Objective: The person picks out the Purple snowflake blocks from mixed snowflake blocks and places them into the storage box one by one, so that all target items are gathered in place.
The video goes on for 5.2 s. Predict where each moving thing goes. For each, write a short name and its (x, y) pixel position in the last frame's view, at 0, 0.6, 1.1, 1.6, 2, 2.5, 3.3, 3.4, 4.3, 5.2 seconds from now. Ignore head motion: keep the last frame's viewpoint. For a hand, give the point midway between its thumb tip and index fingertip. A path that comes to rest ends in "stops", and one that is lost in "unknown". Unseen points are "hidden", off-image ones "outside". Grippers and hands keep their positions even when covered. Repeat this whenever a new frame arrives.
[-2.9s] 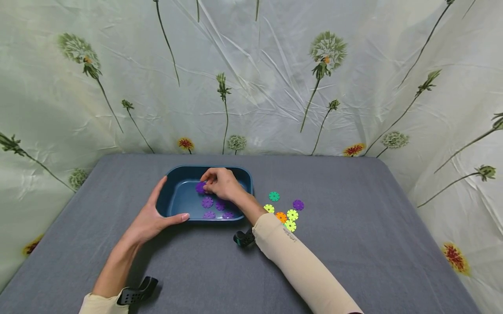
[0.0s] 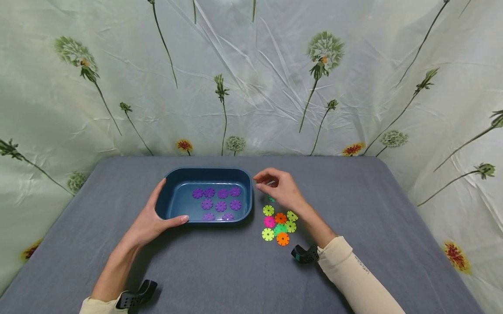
purple snowflake block: (298, 205) (298, 205) (298, 205) (298, 205) (298, 205) (298, 203) (281, 195) (278, 194) (257, 186) (237, 189)
right hand: (253, 183) (270, 189) (287, 197) (293, 203) (294, 204) (297, 204) (279, 196) (276, 194) (255, 186) (236, 189)

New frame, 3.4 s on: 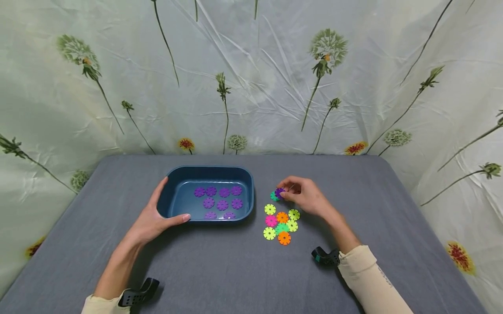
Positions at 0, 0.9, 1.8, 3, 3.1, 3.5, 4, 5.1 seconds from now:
purple snowflake block: (280, 193) (259, 185) (238, 188) (218, 189) (216, 189) (212, 189) (208, 190) (201, 199)
right hand: (278, 193) (257, 185) (237, 188) (216, 188) (215, 188) (211, 189) (206, 190) (198, 198)

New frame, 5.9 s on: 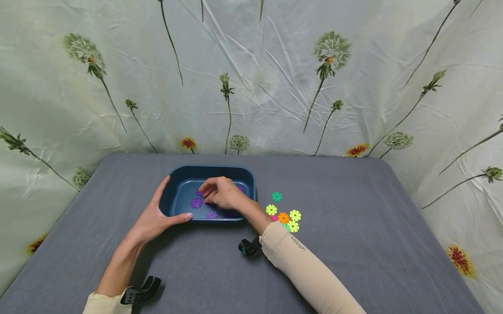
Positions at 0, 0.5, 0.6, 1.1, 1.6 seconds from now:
right hand: (199, 199) (207, 193) (208, 192) (222, 188) (243, 183)

